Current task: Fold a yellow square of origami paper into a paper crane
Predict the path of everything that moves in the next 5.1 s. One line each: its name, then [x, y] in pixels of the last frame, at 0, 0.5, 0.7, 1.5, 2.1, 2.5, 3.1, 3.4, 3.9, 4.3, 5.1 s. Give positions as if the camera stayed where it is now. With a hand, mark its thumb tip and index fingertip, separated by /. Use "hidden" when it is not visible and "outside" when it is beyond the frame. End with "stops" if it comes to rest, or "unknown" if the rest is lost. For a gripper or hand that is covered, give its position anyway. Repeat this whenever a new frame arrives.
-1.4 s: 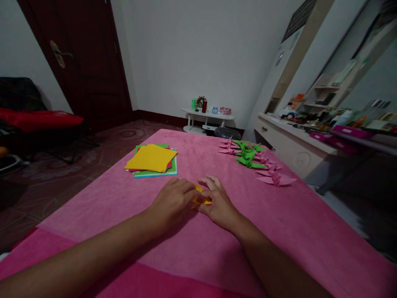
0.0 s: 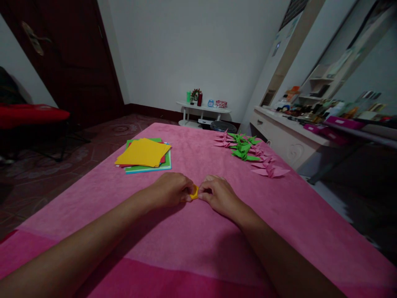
right hand: [200, 195]/[200, 196] [199, 194]/[199, 197] [200, 194]/[200, 197] [204, 196]/[201, 196] [204, 195]/[204, 196] [205, 195]/[204, 196] [210, 193]/[205, 195] [206, 195]/[203, 197] [205, 194]/[207, 197] [199, 196]/[205, 197] [204, 195]/[201, 182]

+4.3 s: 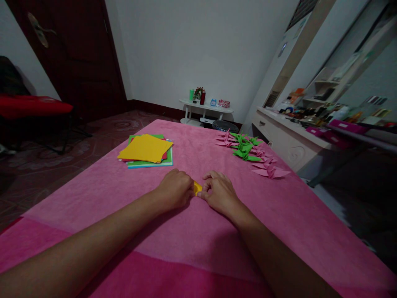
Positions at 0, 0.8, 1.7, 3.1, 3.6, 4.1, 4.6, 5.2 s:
partly folded yellow origami paper: [197, 189] [198, 189] [207, 158] [188, 171] [191, 170] [196, 173] [197, 169] [204, 172]
left hand: [193, 191]/[189, 194] [192, 191]/[191, 189] [191, 169]/[187, 169] [197, 180]/[195, 185] [194, 175]/[192, 186] [195, 176]/[187, 188] [193, 173]/[189, 180] [191, 173]/[190, 179]
right hand: [199, 193]/[205, 194] [204, 193]/[202, 179] [206, 172]/[206, 178] [198, 180]/[196, 183] [202, 178]/[202, 187] [201, 180]/[201, 186] [203, 177]/[202, 177] [203, 177]/[203, 185]

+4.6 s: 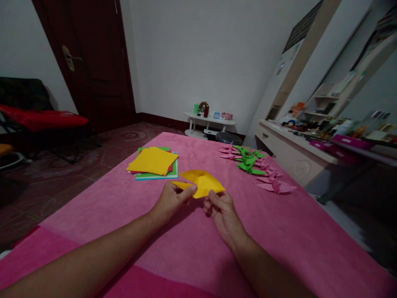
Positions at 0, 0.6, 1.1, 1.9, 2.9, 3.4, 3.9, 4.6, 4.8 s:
partly folded yellow origami paper: [202, 184] [209, 187] [207, 184] [199, 203] [194, 200] stops
left hand: [198, 187]/[195, 194] [196, 187]/[195, 194] [202, 185]/[200, 194] [203, 198]/[198, 204] [203, 195]/[200, 200] [202, 191]/[201, 198] [201, 192]/[199, 200] [207, 197]/[201, 205] [206, 196]/[199, 205]
right hand: [208, 192]/[207, 192] [208, 192]/[207, 200] [207, 190]/[201, 198] [205, 195]/[208, 198] [202, 194]/[203, 198] [205, 193]/[202, 200] [200, 197]/[202, 201] [203, 198]/[205, 204] [204, 197]/[206, 204]

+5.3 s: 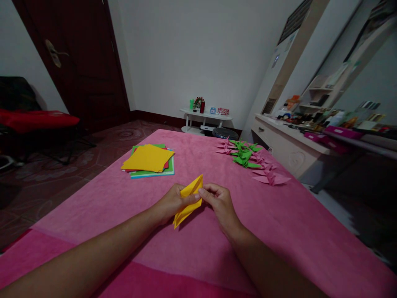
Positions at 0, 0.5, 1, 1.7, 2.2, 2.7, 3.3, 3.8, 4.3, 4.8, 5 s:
partly folded yellow origami paper: [189, 201] [189, 203] [187, 191] [188, 192] [189, 193] [187, 183] [186, 207] [192, 210] stops
left hand: [202, 196]/[199, 204] [202, 201]/[197, 210] [198, 184]/[194, 193] [198, 184]/[194, 193] [199, 186]/[197, 189] [192, 176]/[191, 182] [180, 196]/[182, 186] [191, 205]/[195, 200] [191, 201]/[194, 203] [190, 205]/[192, 206] [191, 204]/[193, 206]
right hand: [200, 190]/[198, 194] [202, 187]/[203, 196] [200, 186]/[201, 196] [194, 191]/[195, 201] [198, 187]/[200, 195] [191, 196]/[198, 179] [198, 207]/[197, 194] [204, 208]/[201, 202] [205, 204]/[199, 204] [207, 204]/[199, 205] [210, 209]/[205, 206]

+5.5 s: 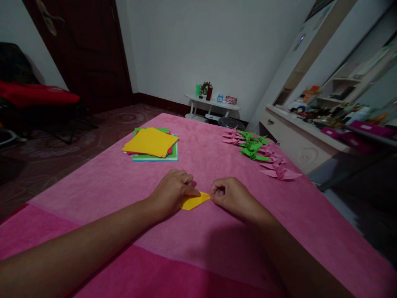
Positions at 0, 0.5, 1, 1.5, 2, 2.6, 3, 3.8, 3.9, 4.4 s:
partly folded yellow origami paper: [194, 201] [194, 201] [194, 200] [189, 196] [211, 190] [204, 196] [205, 199] [204, 203] stops
left hand: [195, 191]/[201, 196] [195, 191]/[200, 197] [193, 197]/[199, 199] [199, 184]/[201, 178] [223, 170]/[222, 183] [221, 176]/[213, 190] [220, 179]/[213, 190] [217, 179]/[213, 190] stops
right hand: [217, 196]/[211, 198] [217, 199]/[213, 203] [205, 197]/[211, 196] [209, 190]/[208, 186] [221, 168]/[222, 159] [219, 171]/[216, 171] [221, 171]/[218, 174] [218, 173]/[216, 175] [217, 174]/[216, 172] [218, 174]/[213, 175]

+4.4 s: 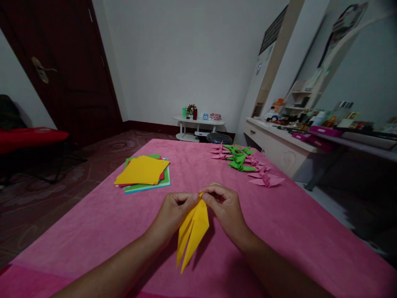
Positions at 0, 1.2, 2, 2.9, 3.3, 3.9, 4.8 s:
partly folded yellow origami paper: [194, 227] [191, 233] [197, 216] [198, 206] [191, 218] [188, 217] [195, 216]
left hand: [203, 197]/[201, 211] [200, 198]/[203, 206] [196, 193]/[196, 197] [194, 207]/[189, 208] [181, 224]/[184, 220] [176, 224]/[186, 212] [194, 219]/[188, 225]
right hand: [204, 194]/[201, 196] [202, 195]/[201, 201] [205, 190]/[204, 201] [202, 196]/[204, 194] [193, 207]/[192, 206] [204, 221]/[199, 214] [205, 214]/[204, 216]

